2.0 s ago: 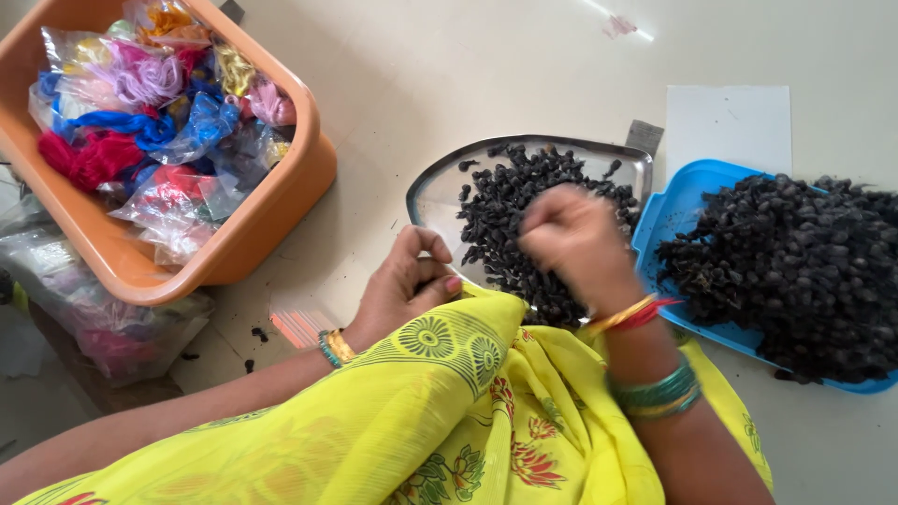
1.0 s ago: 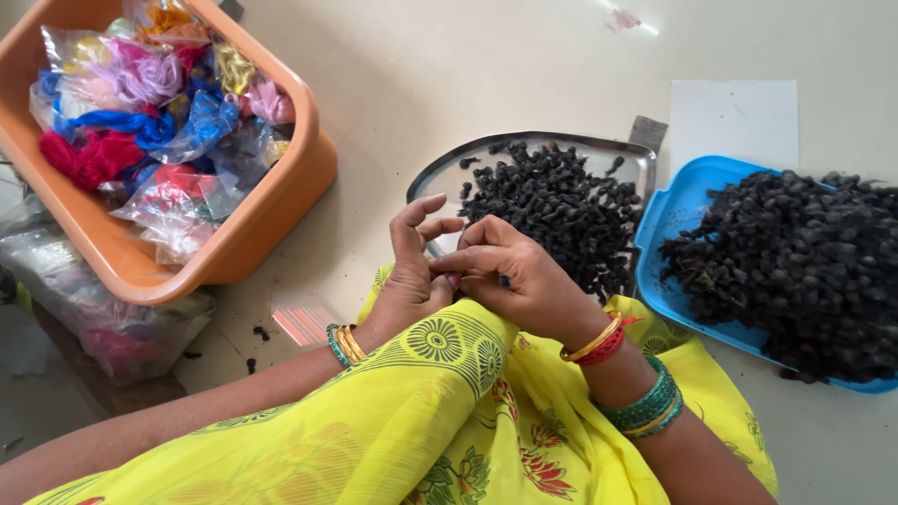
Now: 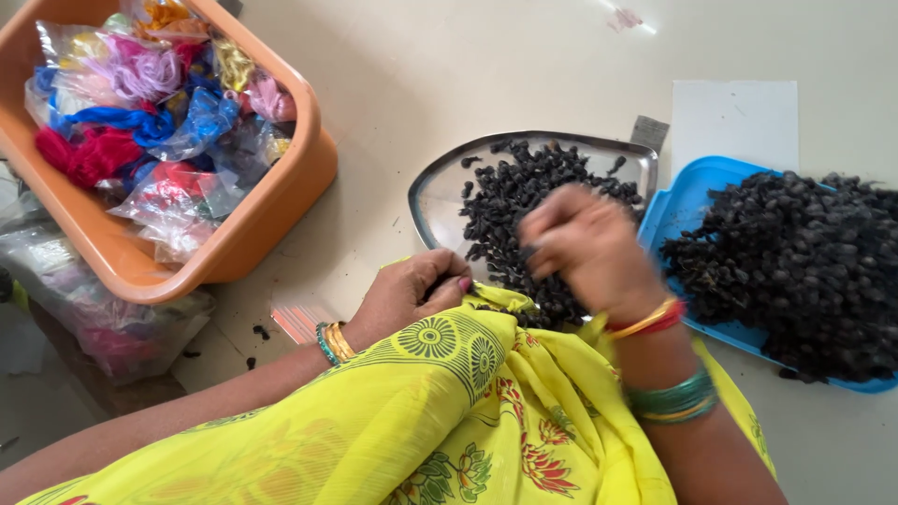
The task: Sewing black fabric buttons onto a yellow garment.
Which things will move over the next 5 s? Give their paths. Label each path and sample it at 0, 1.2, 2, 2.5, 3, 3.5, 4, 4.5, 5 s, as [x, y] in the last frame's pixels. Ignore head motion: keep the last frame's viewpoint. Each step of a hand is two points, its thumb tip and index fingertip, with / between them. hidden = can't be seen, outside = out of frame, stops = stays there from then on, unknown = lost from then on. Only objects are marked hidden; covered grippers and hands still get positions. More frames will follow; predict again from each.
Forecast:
left hand: [466, 283]/[466, 283] [460, 272]/[445, 235] [444, 274]/[429, 231] [450, 270]/[416, 213] [470, 273]/[476, 267] [430, 250]/[438, 252] [440, 258]/[437, 225] [462, 272]/[449, 245] [471, 267]/[453, 251]
right hand: [542, 240]/[541, 231] [490, 245]/[482, 247] [541, 199]/[524, 181] [463, 271]/[456, 265] [481, 250]/[474, 247] [626, 167]/[618, 164] [477, 250]/[464, 234] [495, 269]/[492, 261] [550, 264]/[554, 262]

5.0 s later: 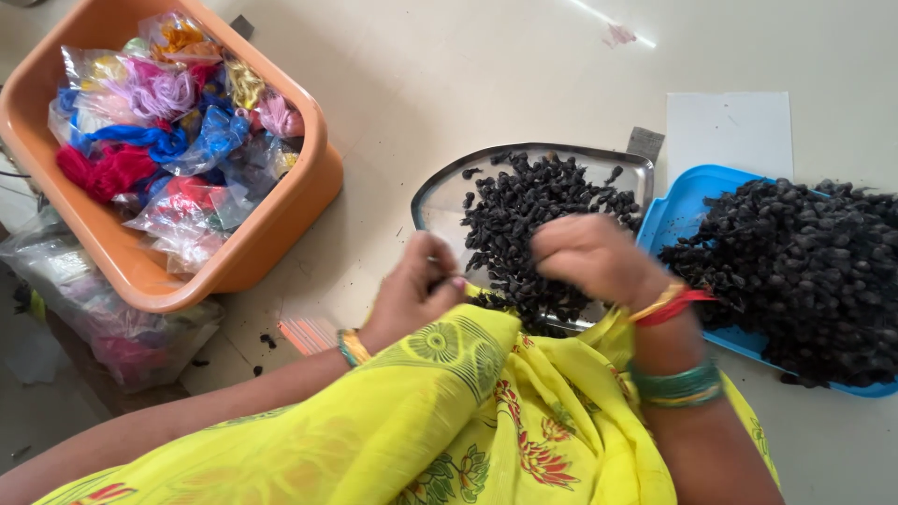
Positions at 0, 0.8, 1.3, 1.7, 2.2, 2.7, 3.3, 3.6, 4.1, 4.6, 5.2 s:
string of black fabric buttons: [491, 302] [445, 269] hidden hidden hidden hidden hidden hidden hidden hidden [501, 266]
left hand: [470, 284]/[453, 269] [446, 277]/[446, 268] [467, 279]/[469, 280] [459, 280]/[458, 283] [441, 284]/[455, 266] [456, 298]/[443, 259] [446, 287]/[439, 278] [451, 292]/[449, 294] [454, 287]/[434, 262] [461, 280]/[464, 271] [480, 253]/[487, 254]
right hand: [547, 281]/[551, 278] [494, 241]/[479, 227] [483, 280]/[479, 273] [599, 206]/[582, 197] [587, 189]/[579, 172] [465, 295]/[450, 289] [598, 181]/[593, 187] [604, 182]/[605, 176] [462, 289]/[434, 281] [470, 282]/[471, 278] [521, 239]/[510, 243]

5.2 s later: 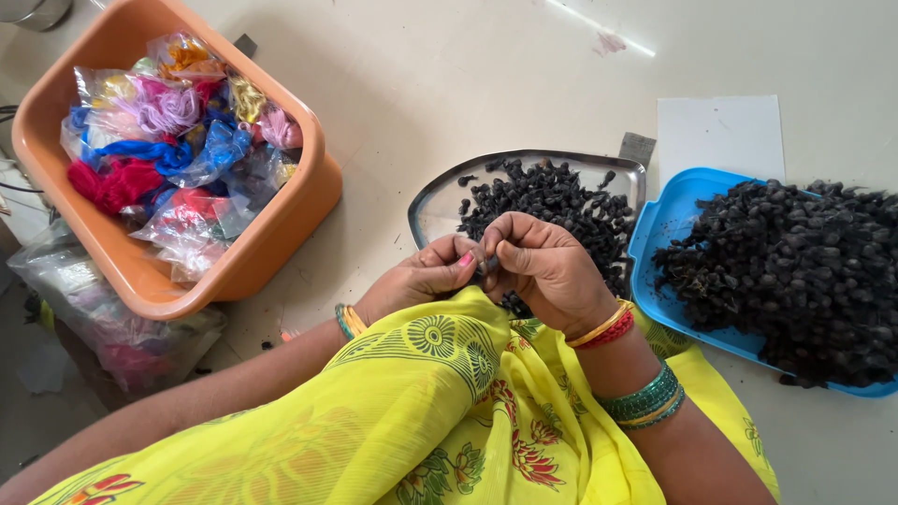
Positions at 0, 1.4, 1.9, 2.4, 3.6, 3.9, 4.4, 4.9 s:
yellow printed garment: [455, 407] [446, 403] [436, 415] [434, 415] [447, 412] [449, 413] [463, 404] [462, 399]
string of black fabric buttons: [487, 267] [451, 293] [444, 305] hidden [465, 298] stops
left hand: [468, 254]/[474, 255] [450, 297]/[450, 273] [447, 314]/[448, 312] [431, 302]/[438, 306] [460, 315]/[461, 308] [464, 289]/[468, 296] [451, 288]/[463, 291] [452, 292]/[446, 270]
right hand: [506, 240]/[496, 245] [472, 293]/[452, 273] [466, 302]/[459, 295] [595, 210]/[591, 206] [477, 295]/[478, 285] [501, 273]/[505, 269] [587, 212]/[587, 213] [474, 294]/[460, 266]

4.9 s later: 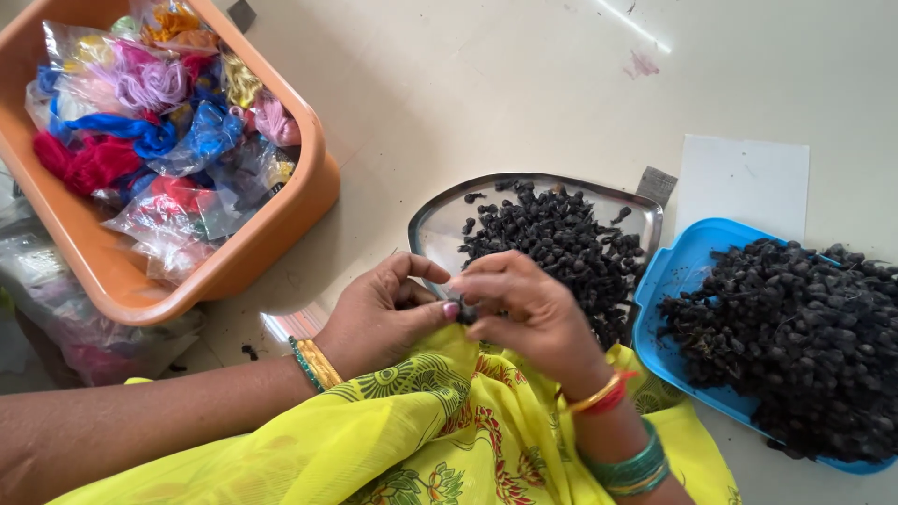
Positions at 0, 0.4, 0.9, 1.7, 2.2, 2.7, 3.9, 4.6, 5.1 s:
yellow printed garment: [449, 428] [449, 437] [448, 438] [435, 427] [441, 439] [449, 439] [419, 433] [435, 439] [426, 441]
string of black fabric buttons: [466, 313] hidden hidden hidden hidden hidden [419, 293] [456, 262] [449, 309]
left hand: [449, 308]/[445, 282] [458, 331]/[449, 319] [461, 306]/[462, 303] [439, 297]/[439, 296] [447, 297]/[438, 298] [467, 315]/[454, 312] [415, 269]/[410, 255] [443, 271]/[423, 215] [466, 354]/[434, 273]
right hand: [472, 317]/[459, 287] [473, 321]/[474, 307] [514, 270]/[516, 261] [530, 250]/[535, 243] [459, 312]/[459, 294] [528, 280]/[526, 274] [422, 314]/[429, 286] [466, 267]/[459, 263] [473, 300]/[464, 290]

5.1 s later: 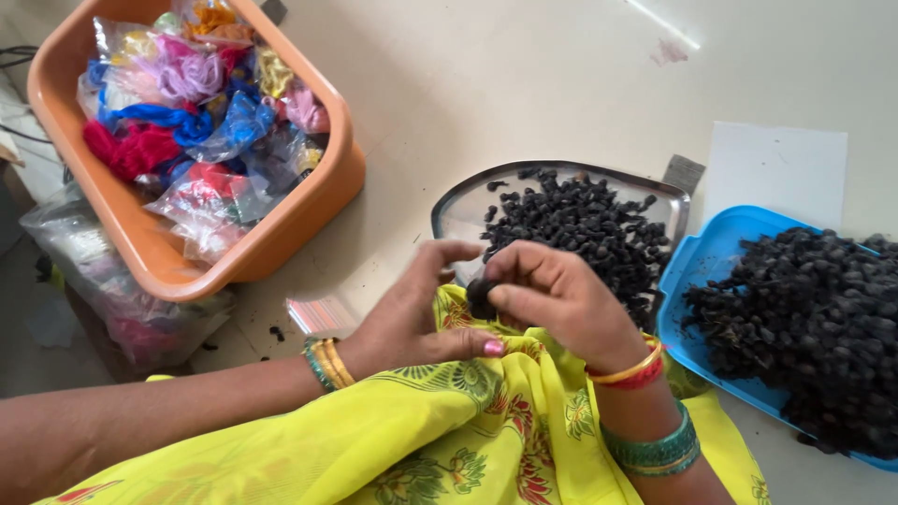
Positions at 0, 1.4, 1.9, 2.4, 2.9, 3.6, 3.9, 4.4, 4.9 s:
string of black fabric buttons: [480, 297] [505, 330] [497, 331] [488, 332] [467, 346] [450, 331] [475, 336] [478, 334] [463, 325]
left hand: [496, 343]/[464, 262] [484, 331]/[477, 290] [482, 334]/[467, 300] [476, 323]/[472, 301] [452, 300]/[445, 286] [461, 288]/[457, 280] [477, 310]/[478, 313] [460, 294]/[460, 303] [442, 279]/[447, 284]
right hand: [504, 289]/[495, 279] [510, 284]/[488, 263] [489, 328]/[473, 312] [505, 322]/[504, 315] [657, 214]/[665, 208] [472, 302]/[476, 294] [493, 291]/[492, 288] [694, 182]/[695, 190] [527, 253]/[518, 237]

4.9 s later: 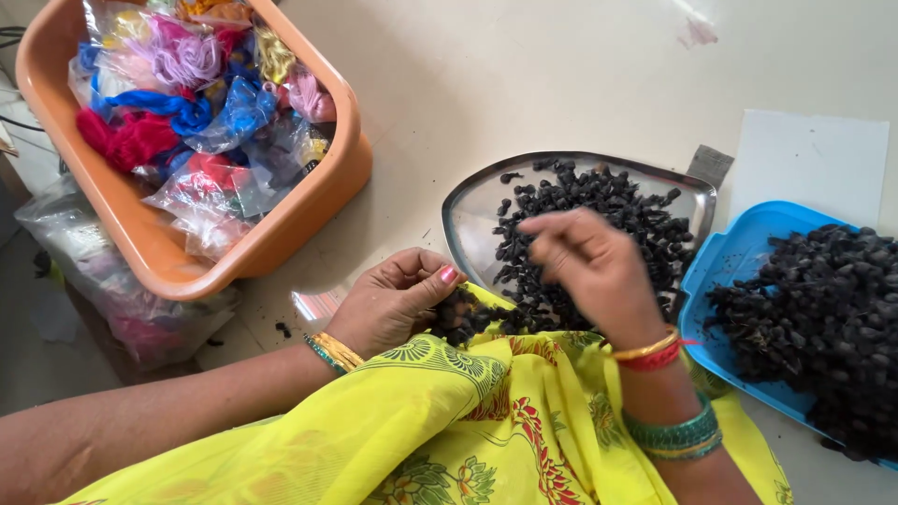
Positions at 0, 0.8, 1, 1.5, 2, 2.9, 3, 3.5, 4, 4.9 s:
string of black fabric buttons: [470, 321] [471, 330] [473, 326] [495, 321] [489, 316] [485, 316] [486, 315] [482, 324] stops
left hand: [449, 274]/[454, 278] [477, 295]/[473, 281] [474, 307]/[469, 287] [476, 305]/[480, 301] [470, 293]/[471, 295] [469, 301]/[465, 264] [467, 302]/[465, 264] [471, 306]/[454, 253] [456, 295]/[433, 261] [481, 300]/[477, 278]
right hand: [538, 246]/[528, 229] [485, 290]/[484, 277] [494, 291]/[490, 281] [516, 286]/[513, 276] [621, 216]/[626, 208] [510, 296]/[511, 294] [517, 286]/[509, 285] [493, 304]/[491, 298] [706, 189]/[711, 189] [496, 294]/[494, 282]

